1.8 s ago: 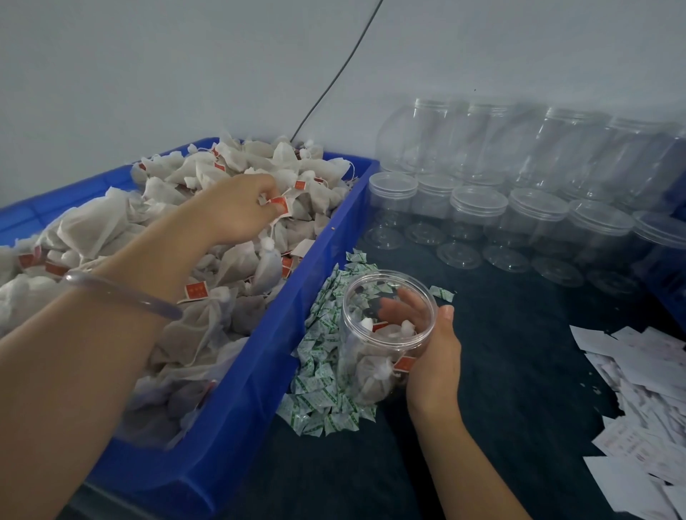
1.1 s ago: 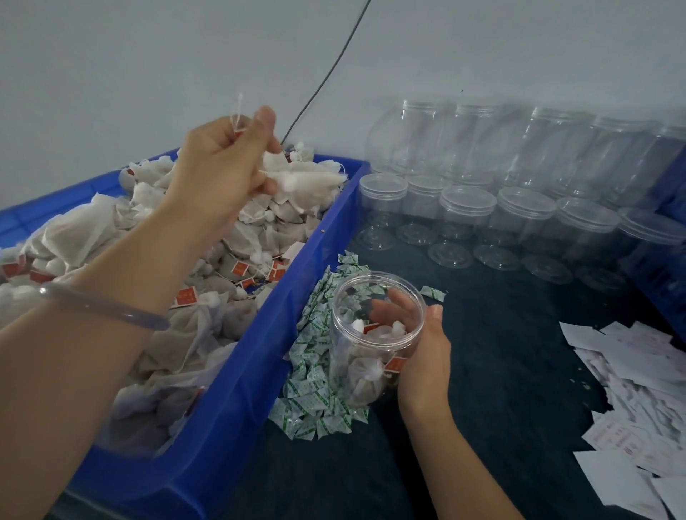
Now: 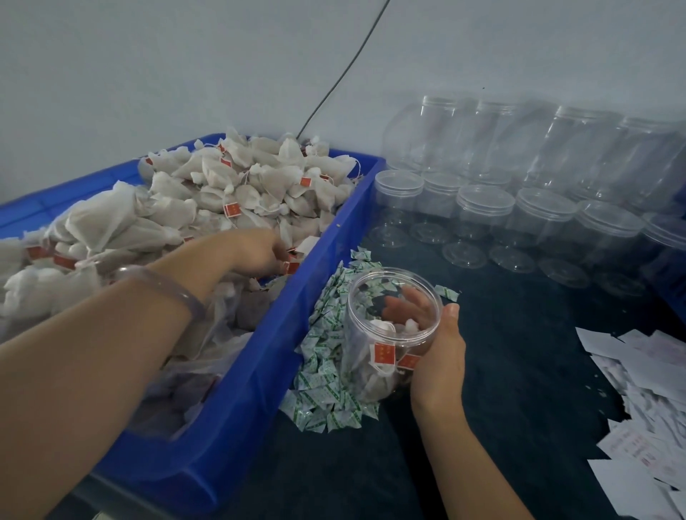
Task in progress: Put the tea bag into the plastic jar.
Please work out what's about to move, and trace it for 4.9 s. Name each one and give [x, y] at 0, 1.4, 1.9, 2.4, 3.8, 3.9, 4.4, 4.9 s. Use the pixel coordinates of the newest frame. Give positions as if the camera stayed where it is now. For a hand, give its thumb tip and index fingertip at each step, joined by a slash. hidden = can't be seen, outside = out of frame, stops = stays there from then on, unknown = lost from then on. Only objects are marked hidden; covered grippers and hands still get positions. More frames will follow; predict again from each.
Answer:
clear plastic jar: [388, 337] [386, 337] [386, 337] [385, 335] [401, 333] [421, 323] [473, 371] [484, 368]
white tea bag with red tag: [383, 348] [382, 347] [382, 347] [381, 347] [390, 344] [406, 338] [463, 386] [472, 384]
white tea bag with red tag: hidden hidden [289, 256] [326, 168] [409, 317] [433, 309] [481, 353] [494, 351]
small green sachet: hidden hidden hidden hidden hidden hidden [385, 291] [407, 283]
left hand: [284, 266]/[284, 267] [301, 249]/[300, 251] [299, 258]/[300, 256] [287, 118]/[294, 125] [430, 271]/[436, 259] [431, 250]/[435, 236] [398, 296]/[398, 294] [552, 89]/[555, 93]
right hand: [446, 302]/[395, 294] [445, 302]/[394, 295] [447, 302]/[394, 296] [446, 301]/[395, 295] [465, 300]/[408, 297] [489, 299]/[432, 287] [544, 321]/[476, 323] [550, 325]/[486, 323]

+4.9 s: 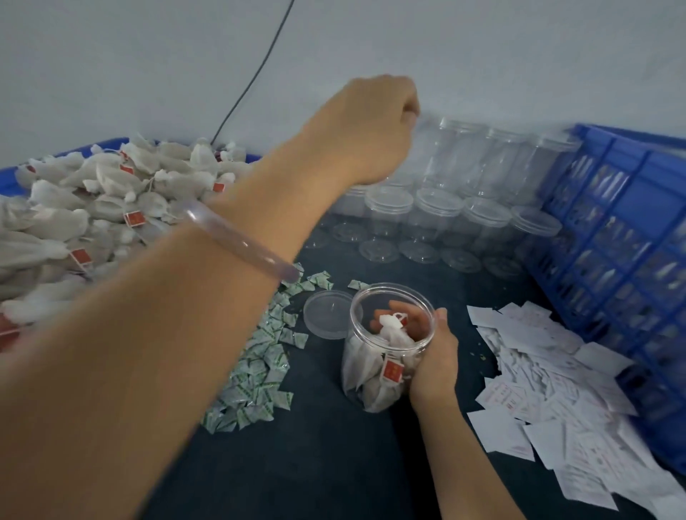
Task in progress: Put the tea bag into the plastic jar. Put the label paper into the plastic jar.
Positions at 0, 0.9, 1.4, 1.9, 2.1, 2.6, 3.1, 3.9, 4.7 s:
clear plastic jar: [385, 348] [379, 344] [387, 345] [389, 339] [388, 340] [390, 337] [391, 338] [403, 343] [395, 336]
white tea bag with red tag: [392, 332] [389, 329] [391, 327] [395, 323] [393, 325] [397, 324] [397, 324] [408, 329] [405, 323]
small green sachet: [309, 279] [344, 258] hidden hidden hidden hidden hidden hidden hidden
white label paper: hidden hidden hidden hidden hidden [513, 326] [510, 311] [434, 300] [380, 352]
left hand: [402, 106]/[409, 109] [340, 246]/[342, 253] [387, 280]/[406, 275] [345, 287]/[395, 309] [343, 290]/[392, 306] [348, 291]/[395, 307] [342, 282]/[392, 306] [357, 285]/[402, 308] [347, 329]/[351, 321]
right hand: [435, 304]/[384, 308] [432, 304]/[383, 301] [433, 299]/[386, 303] [430, 300]/[401, 305] [415, 294]/[404, 303] [487, 340]/[504, 335] [512, 312]/[499, 316] [441, 291]/[453, 285] [432, 303]/[422, 273]

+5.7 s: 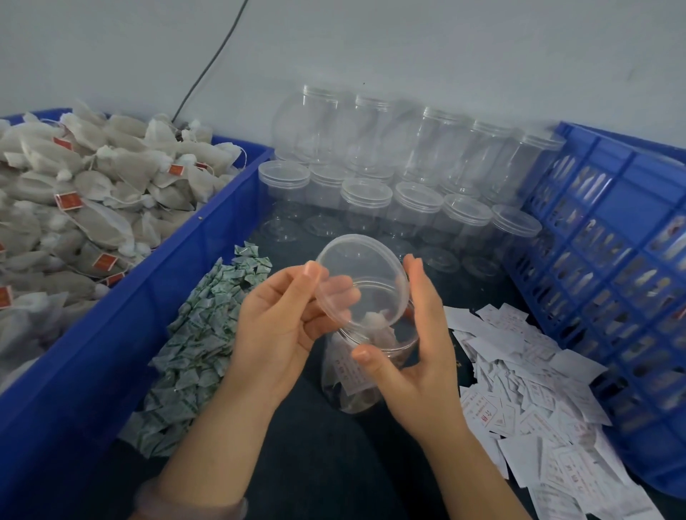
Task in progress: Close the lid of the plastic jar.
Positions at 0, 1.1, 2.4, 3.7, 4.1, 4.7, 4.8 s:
clear round jar lid: [361, 282] [380, 310] [378, 320] [365, 313] stops
left hand: [315, 266]/[333, 272] [331, 289]/[370, 280] [316, 285]/[373, 301] [299, 293]/[354, 293] stops
right hand: [359, 332]/[402, 253] [370, 337]/[386, 287] [360, 348]/[390, 277] [352, 343]/[387, 295] [349, 342]/[385, 282] [362, 341]/[394, 278] [346, 345]/[396, 279]

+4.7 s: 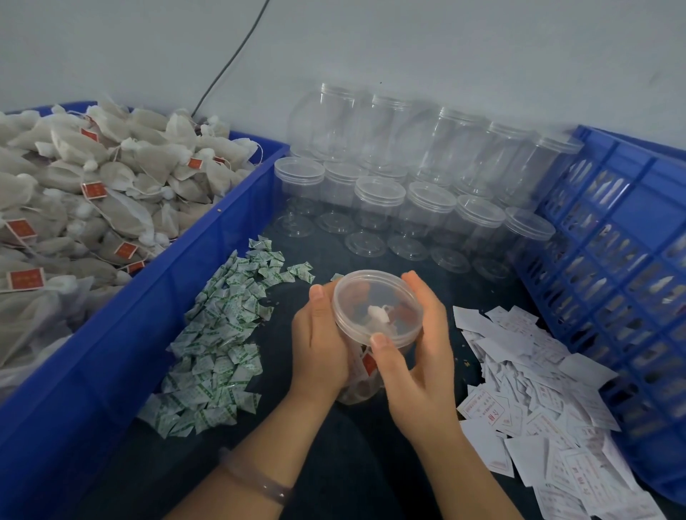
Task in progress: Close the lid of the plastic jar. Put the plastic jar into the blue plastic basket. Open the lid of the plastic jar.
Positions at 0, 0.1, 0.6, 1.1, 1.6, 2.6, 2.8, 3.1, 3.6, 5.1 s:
clear plastic jar: [369, 344] [368, 344] [373, 350] [378, 349] [393, 352] outside outside outside outside hidden
white tea bag with red tag: [378, 318] [378, 318] [384, 327] [391, 327] [402, 325] hidden hidden hidden hidden hidden
clear round jar lid: [377, 308] [378, 307] [385, 315] [392, 316] [405, 313] outside outside outside outside hidden
left hand: [315, 285]/[367, 289] [314, 284]/[366, 289] [323, 282]/[383, 295] [334, 280]/[396, 302] [400, 387]/[397, 299] outside outside outside outside [602, 76]/[617, 62]
right hand: [374, 334]/[407, 274] [359, 338]/[409, 275] [349, 358]/[404, 277] [349, 352]/[414, 267] [370, 344]/[414, 268] outside outside outside outside [626, 81]/[625, 81]

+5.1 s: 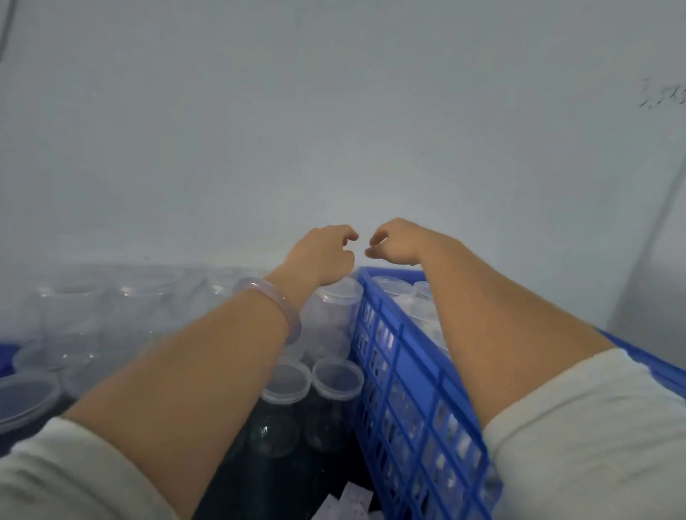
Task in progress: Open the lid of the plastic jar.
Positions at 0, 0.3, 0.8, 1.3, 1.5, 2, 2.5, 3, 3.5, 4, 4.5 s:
clear plastic jar: [119, 458] [119, 458] [119, 458] [113, 454] [114, 484] outside outside outside outside outside outside
clear round jar lid: [123, 418] [123, 418] [123, 418] [122, 412] [122, 440] outside outside outside outside outside outside
left hand: [343, 249]/[355, 232] [298, 279]/[308, 253] [114, 431]/[139, 390] [120, 462]/[99, 430] [131, 479]/[105, 406] outside outside outside outside outside outside
right hand: [365, 248]/[369, 243] [299, 280]/[305, 264] [121, 423]/[136, 399] [102, 450]/[137, 428] [87, 473]/[147, 431] outside outside outside outside outside outside

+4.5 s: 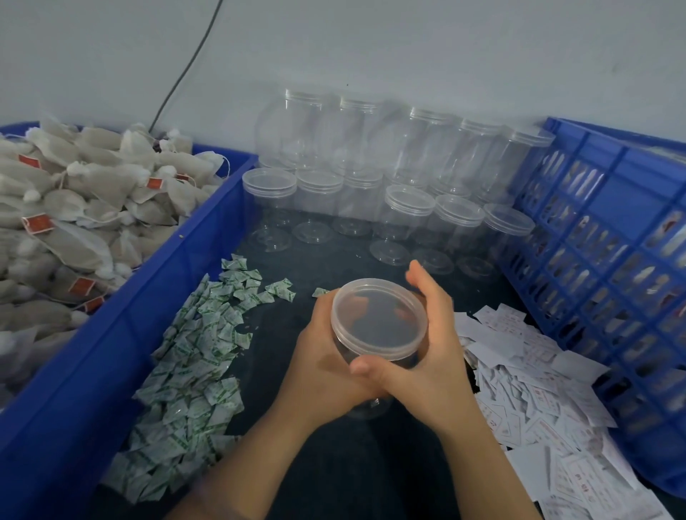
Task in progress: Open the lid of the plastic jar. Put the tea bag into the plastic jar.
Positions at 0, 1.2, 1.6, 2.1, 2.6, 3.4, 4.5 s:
clear plastic jar: [373, 351] [370, 351] [364, 344] [346, 336] [326, 364] [205, 349] [220, 340]
clear round jar lid: [379, 317] [387, 301] [460, 302] [406, 348] stops
white tea bag with red tag: hidden hidden hidden hidden hidden [42, 229] [224, 316]
left hand: [404, 372]/[371, 293] [404, 373]/[369, 297] [396, 374]/[359, 290] [344, 303]/[336, 278] [287, 240]/[291, 177] [65, 251]/[68, 232] [193, 298]/[242, 294]
right hand: [349, 368]/[404, 264] [373, 338]/[425, 263] [431, 300]/[498, 275] [395, 337]/[393, 292] [283, 412]/[329, 301] [153, 409]/[229, 284] [168, 393]/[251, 275]

